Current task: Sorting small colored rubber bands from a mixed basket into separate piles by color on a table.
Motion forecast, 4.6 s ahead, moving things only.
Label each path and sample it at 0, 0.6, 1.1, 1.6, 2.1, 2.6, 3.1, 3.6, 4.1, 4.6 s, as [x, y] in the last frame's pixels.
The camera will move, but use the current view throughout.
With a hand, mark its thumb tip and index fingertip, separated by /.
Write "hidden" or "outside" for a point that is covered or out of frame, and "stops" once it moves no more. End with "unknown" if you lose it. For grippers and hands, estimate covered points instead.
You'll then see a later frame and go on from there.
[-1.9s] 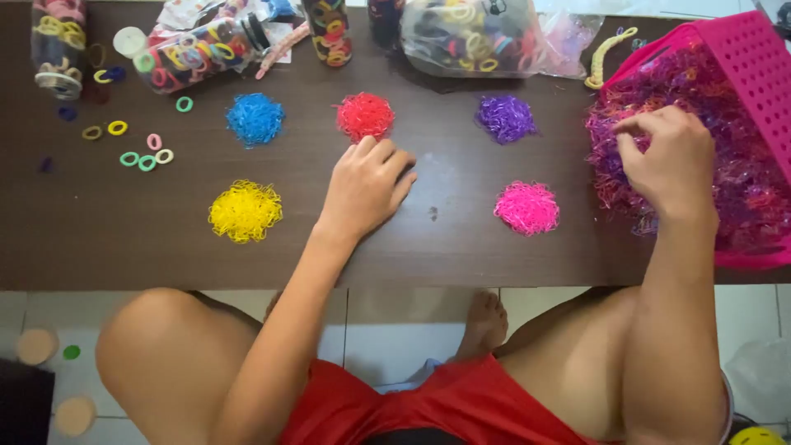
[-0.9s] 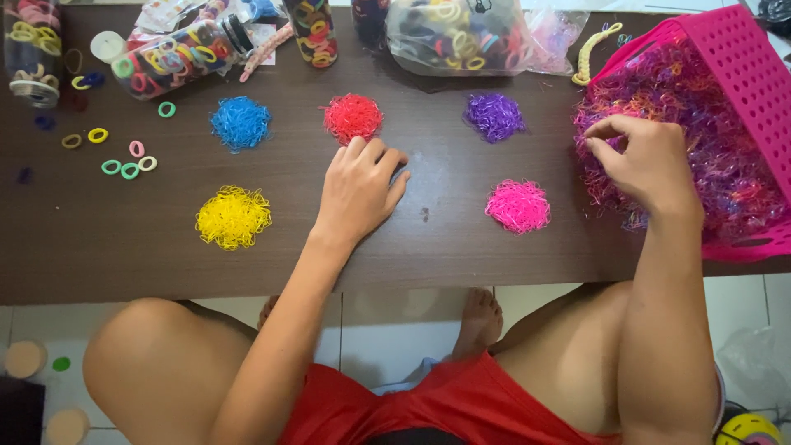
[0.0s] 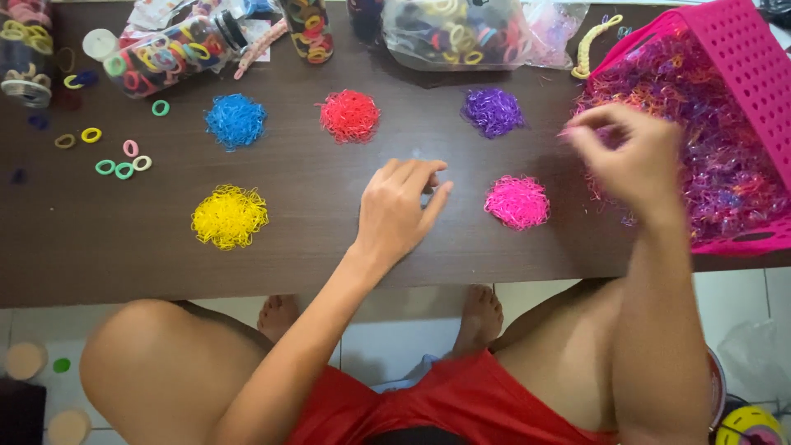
small red rubber band: hidden hidden hidden [544, 144] [541, 142] [476, 172] [403, 143] [333, 115] hidden hidden
left hand: [445, 181]/[442, 170] [443, 188]/[441, 179] [443, 189]/[441, 180] [444, 189]/[442, 180] [446, 190]/[444, 177] [462, 189]/[457, 174] [408, 147]/[409, 150] [334, 118]/[330, 109] [349, 121]/[343, 106] [367, 126]/[366, 113]
right hand: [572, 129]/[569, 128] [596, 146]/[593, 135] [587, 135]/[585, 138] [572, 147]/[564, 138] [544, 143]/[551, 139] [484, 173]/[484, 171] [486, 166]/[490, 165] [557, 156]/[558, 145] [550, 105]/[549, 110] [593, 121]/[572, 112]

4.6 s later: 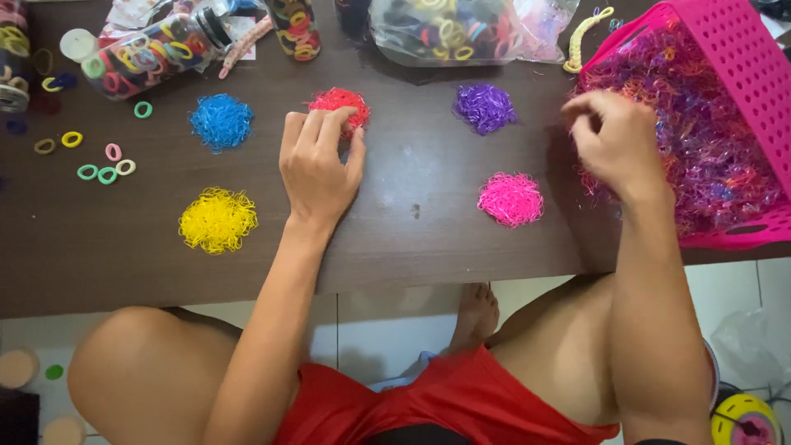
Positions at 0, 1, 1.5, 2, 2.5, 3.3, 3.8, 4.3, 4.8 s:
small pink rubber band: hidden hidden hidden [574, 151] [537, 158] hidden hidden hidden hidden
right hand: [584, 117]/[563, 107] [584, 142]/[585, 137] [605, 134]/[592, 129] [580, 152]/[579, 146] [547, 160]/[545, 158] [547, 153]/[532, 142] [611, 103]/[605, 97] [593, 95]/[595, 81] [604, 88]/[607, 86]

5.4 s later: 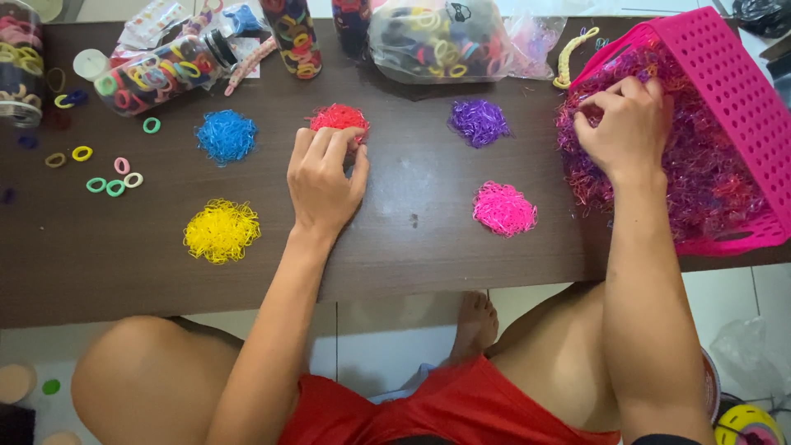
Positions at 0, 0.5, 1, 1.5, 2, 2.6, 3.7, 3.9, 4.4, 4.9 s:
small yellow rubber band: hidden hidden hidden [569, 125] [546, 137] [463, 204] hidden hidden hidden hidden
left hand: [359, 145]/[361, 135] [357, 144]/[360, 135] [357, 143]/[361, 136] [357, 144]/[360, 134] [358, 143]/[361, 135] [465, 217]/[465, 195] [239, 204]/[232, 192] [333, 198]/[317, 185] [370, 191]/[366, 178] [374, 188]/[376, 181]
right hand: [575, 111]/[585, 103] [595, 101]/[594, 101] [591, 102]/[585, 104] [571, 124]/[570, 120] [554, 135]/[554, 129] [467, 211]/[466, 203] [522, 157]/[526, 153] [534, 153]/[535, 147] [594, 124]/[589, 124] [580, 147]/[581, 141]

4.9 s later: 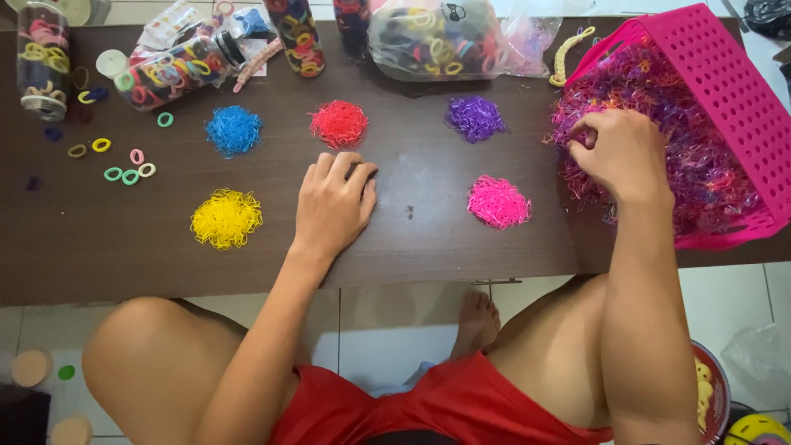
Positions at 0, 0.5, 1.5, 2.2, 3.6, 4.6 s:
small blue rubber band: hidden hidden [422, 199] [203, 124] hidden hidden
left hand: [369, 179]/[371, 172] [370, 179]/[372, 171] [418, 198]/[419, 196] [200, 140]/[197, 130] [403, 176]/[403, 157] [307, 126]/[300, 122]
right hand: [574, 142]/[576, 137] [583, 132]/[580, 132] [430, 203]/[424, 199] [449, 186]/[450, 174] [480, 157]/[475, 152] [465, 160]/[471, 140]

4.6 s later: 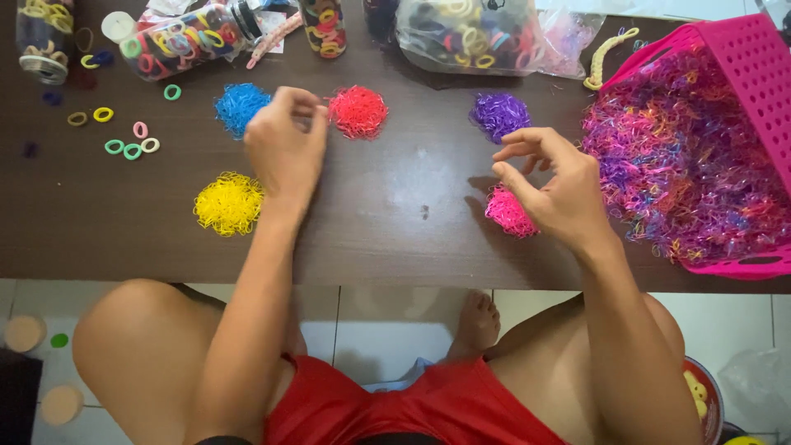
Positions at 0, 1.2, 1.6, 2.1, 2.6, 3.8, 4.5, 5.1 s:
left hand: [323, 112]/[316, 107] [434, 187]/[423, 174] stops
right hand: [492, 164]/[501, 143] [602, 139]/[599, 132] [597, 141]/[598, 127] [584, 170]/[585, 172] [536, 127]/[541, 121] [544, 139]/[553, 136] [619, 146]/[613, 142] [586, 151]/[592, 143]

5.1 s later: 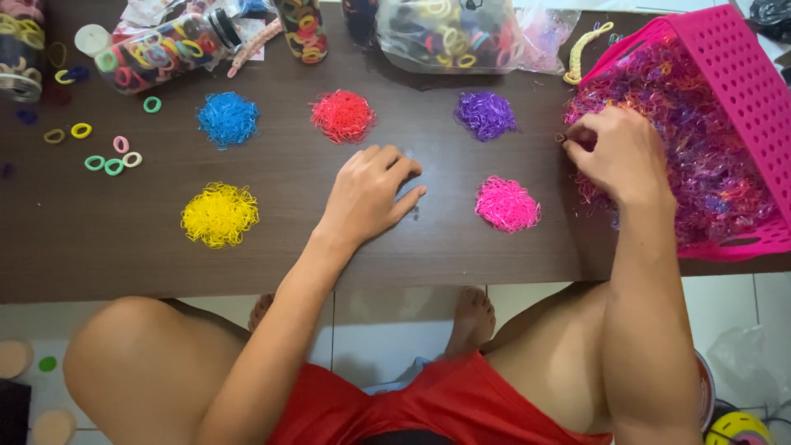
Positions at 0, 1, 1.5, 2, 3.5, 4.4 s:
small pink rubber band: hidden hidden hidden [558, 163] [520, 185] hidden
right hand: [570, 145]/[576, 137] [578, 144]/[574, 142] [566, 156]/[558, 151] [566, 166]/[560, 156] [530, 186]/[520, 185] [555, 134]/[555, 134]

